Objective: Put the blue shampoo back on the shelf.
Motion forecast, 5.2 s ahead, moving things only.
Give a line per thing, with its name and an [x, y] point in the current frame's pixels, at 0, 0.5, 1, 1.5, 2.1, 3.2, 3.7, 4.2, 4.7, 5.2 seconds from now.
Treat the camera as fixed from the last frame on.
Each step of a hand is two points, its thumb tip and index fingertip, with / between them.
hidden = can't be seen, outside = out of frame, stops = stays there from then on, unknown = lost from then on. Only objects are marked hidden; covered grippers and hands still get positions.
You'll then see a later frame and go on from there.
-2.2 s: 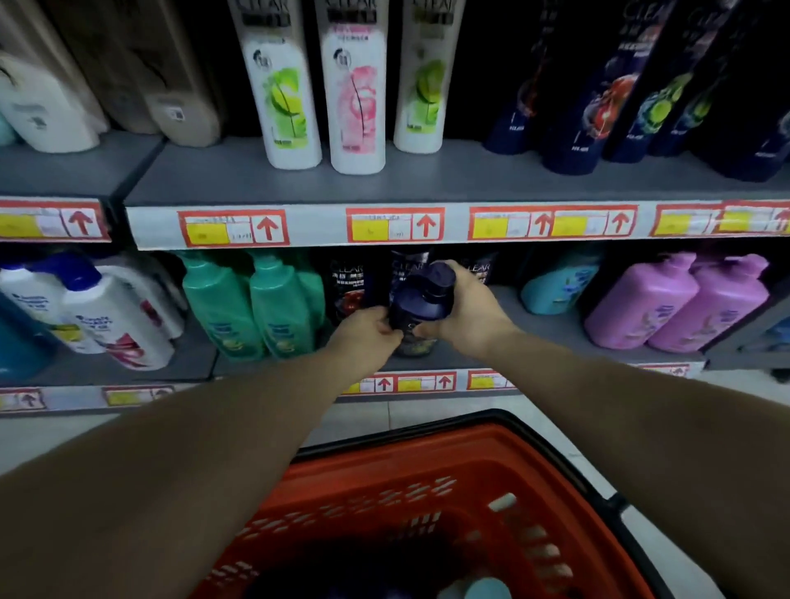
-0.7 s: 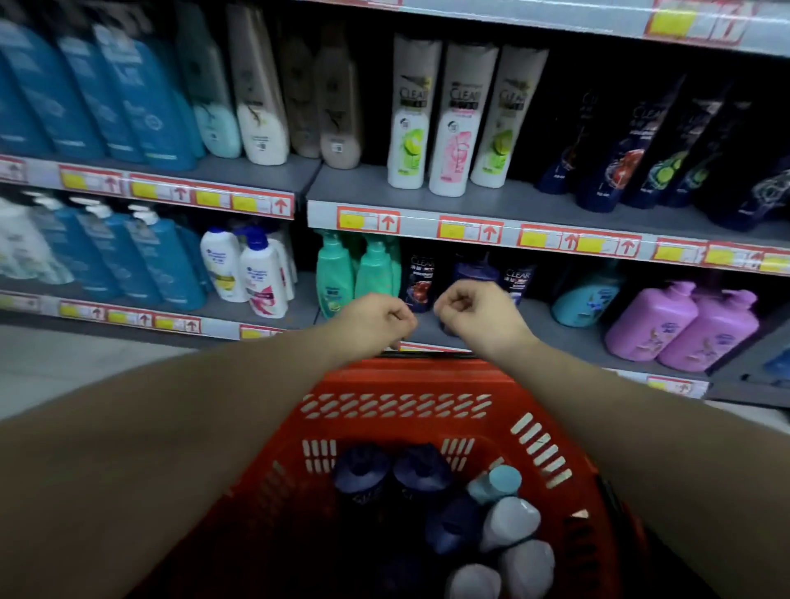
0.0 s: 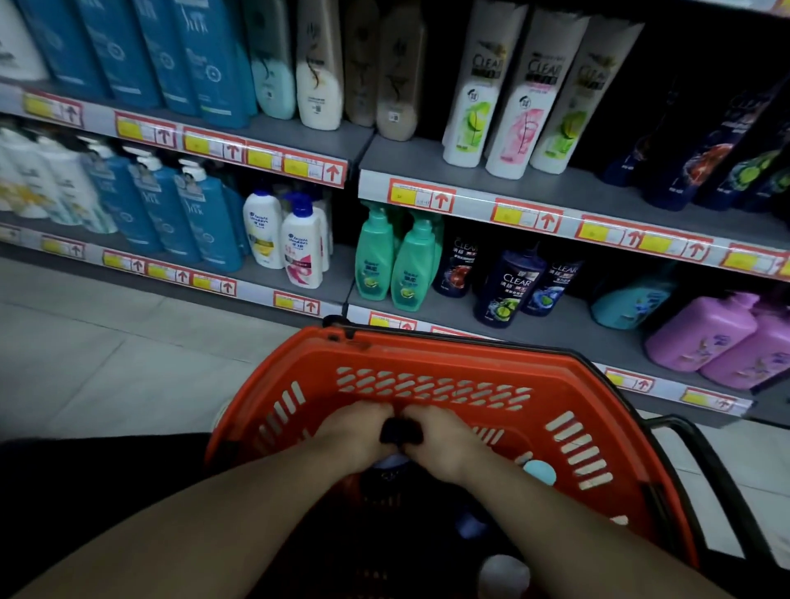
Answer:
dark blue Clear pump bottle, red label: [388, 475] [388, 451] [431, 393] [481, 319] [500, 277] [466, 270] [464, 270] [469, 273] stops
left hand: [397, 444]/[392, 429] [395, 425]/[393, 408] [416, 421]/[445, 362] [481, 340]/[488, 296] [511, 288]/[503, 239] [458, 284]/[457, 258] [464, 281]/[458, 259] [468, 285]/[462, 259] [470, 296]/[469, 294] [448, 396]/[453, 390]
right hand: [406, 442]/[401, 434] [401, 456]/[398, 412] [440, 418]/[441, 338] [495, 329]/[504, 265] [505, 289]/[518, 234] [461, 276]/[475, 247] [469, 275]/[483, 247] [497, 284]/[494, 244] [497, 293]/[493, 298] [458, 402]/[461, 393]

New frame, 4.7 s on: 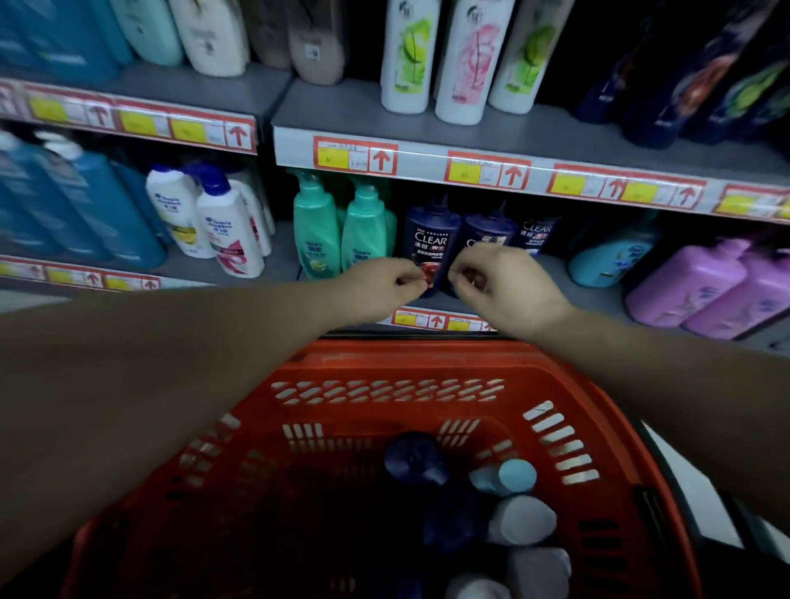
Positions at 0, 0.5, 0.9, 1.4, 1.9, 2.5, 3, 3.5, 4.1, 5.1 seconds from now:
dark blue Clear pump bottle, blue label: [413, 469] [413, 469] [410, 483] [404, 429] [403, 426] [536, 233] [622, 246] [567, 272] [539, 259] [534, 263]
left hand: [425, 281]/[426, 276] [403, 414]/[411, 401] [391, 417]/[393, 407] [428, 465]/[426, 386] [410, 459]/[424, 391] [588, 262]/[585, 161] [622, 234]/[616, 190] [567, 262]/[559, 237] [551, 271]/[538, 248] [415, 379]/[413, 381]
right hand: [456, 276]/[453, 280] [415, 419]/[421, 402] [417, 463]/[411, 438] [421, 407]/[415, 369] [417, 469]/[410, 360] [571, 284]/[572, 162] [656, 277]/[663, 198] [581, 296]/[583, 244] [554, 269]/[562, 237] [463, 451]/[448, 428]

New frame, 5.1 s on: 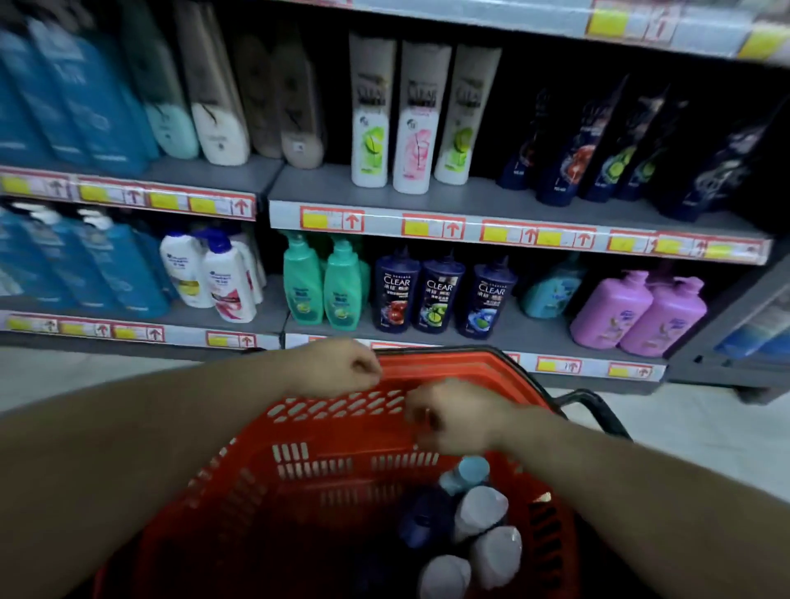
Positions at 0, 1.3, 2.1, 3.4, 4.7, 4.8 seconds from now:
dark blue Clear pump bottle, blue label: [425, 520] [388, 457] [407, 359] [541, 295] [522, 296] [522, 296]
left hand: [379, 379]/[379, 383] [387, 482]/[391, 428] [408, 388]/[422, 337] [546, 317]/[528, 301] [494, 301]/[492, 302] [483, 289]/[487, 292]
right hand: [420, 435]/[409, 421] [399, 407]/[406, 397] [416, 392]/[407, 321] [545, 320]/[539, 292] [531, 279]/[528, 283] [527, 268]/[524, 273]

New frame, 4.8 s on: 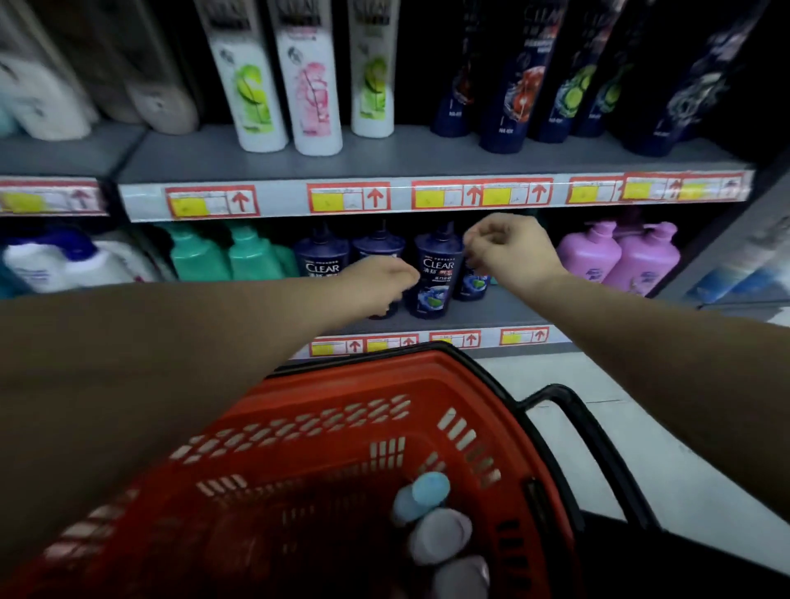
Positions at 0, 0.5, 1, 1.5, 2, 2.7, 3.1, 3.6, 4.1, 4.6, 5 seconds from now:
dark blue Clear pump bottle, blue label: outside outside outside outside [248, 555] [257, 460] [425, 240] [534, 245] [508, 270] [492, 266] [490, 269]
left hand: [418, 274]/[424, 277] [295, 438]/[294, 431] outside outside/[301, 595] [285, 531]/[256, 470] [234, 325]/[258, 339] [368, 146]/[388, 197] [541, 271]/[511, 218] [514, 288]/[491, 263] [490, 292]/[484, 284] [487, 296]/[488, 298]
right hand: [470, 241]/[466, 248] [318, 443]/[309, 450] outside outside [280, 533]/[279, 453] [263, 486]/[283, 388] [388, 303]/[416, 220] [521, 300]/[528, 234] [500, 309]/[503, 270] [485, 304]/[487, 272] [485, 306]/[493, 266]

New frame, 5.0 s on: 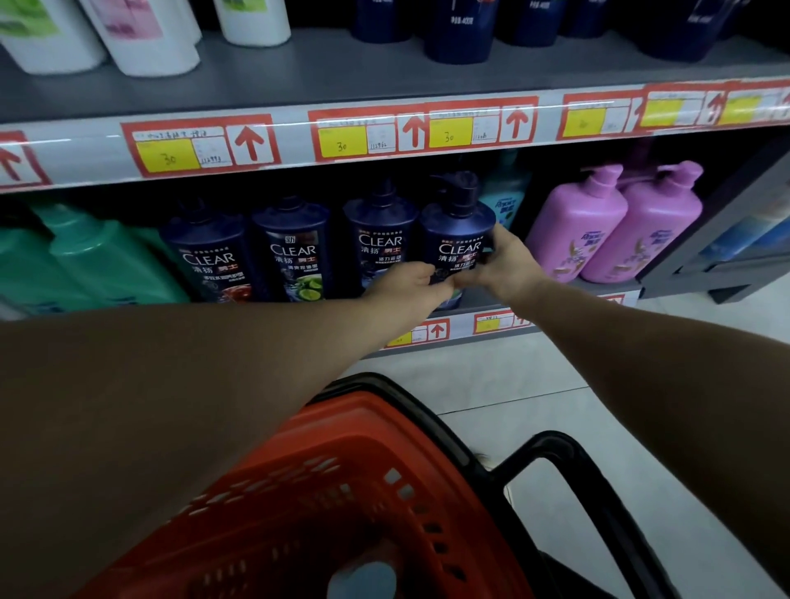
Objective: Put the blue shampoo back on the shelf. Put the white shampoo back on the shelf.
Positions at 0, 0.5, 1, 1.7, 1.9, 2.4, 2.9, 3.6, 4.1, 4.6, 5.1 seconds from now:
dark blue Clear pump bottle, blue label: [453, 245] [451, 249] [409, 290] stops
left hand: [449, 283]/[450, 287] [410, 289]/[396, 262] [216, 378]/[243, 348] outside outside outside outside unknown
right hand: [450, 293]/[460, 237] [446, 294]/[459, 281] [320, 314]/[299, 324] outside outside outside outside unknown

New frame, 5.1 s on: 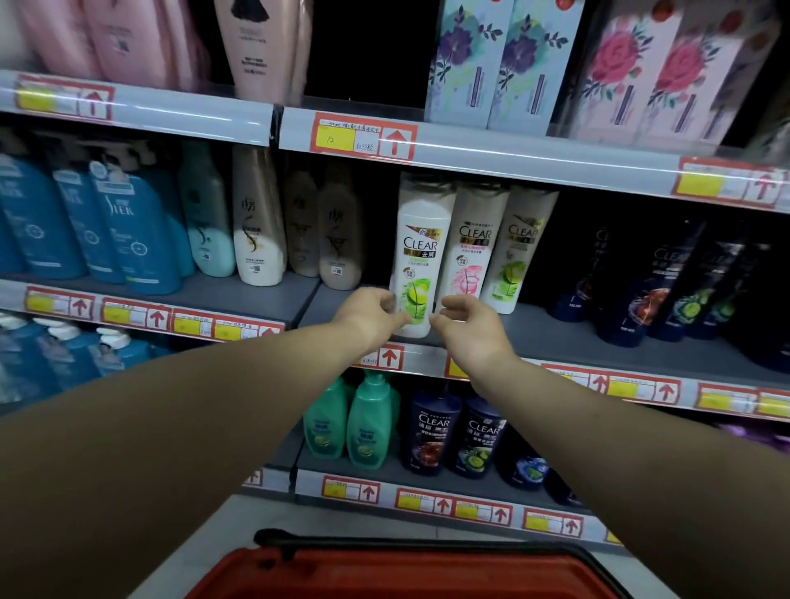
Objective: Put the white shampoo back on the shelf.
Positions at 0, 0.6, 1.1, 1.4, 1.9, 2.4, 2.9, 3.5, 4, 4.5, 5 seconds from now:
white Clear bottle, pink label: outside outside outside outside outside outside outside outside [605, 353] [514, 259] [480, 264]
left hand: [411, 314]/[401, 302] [435, 523]/[430, 529] outside outside outside outside outside [493, 537]/[480, 473] [517, 382]/[524, 352] [476, 339]/[465, 297] [457, 340]/[445, 307]
right hand: [433, 311]/[440, 300] [454, 539]/[450, 546] outside outside outside outside outside [506, 564]/[498, 472] [519, 388]/[517, 350] [478, 311]/[480, 286] [461, 307]/[477, 288]

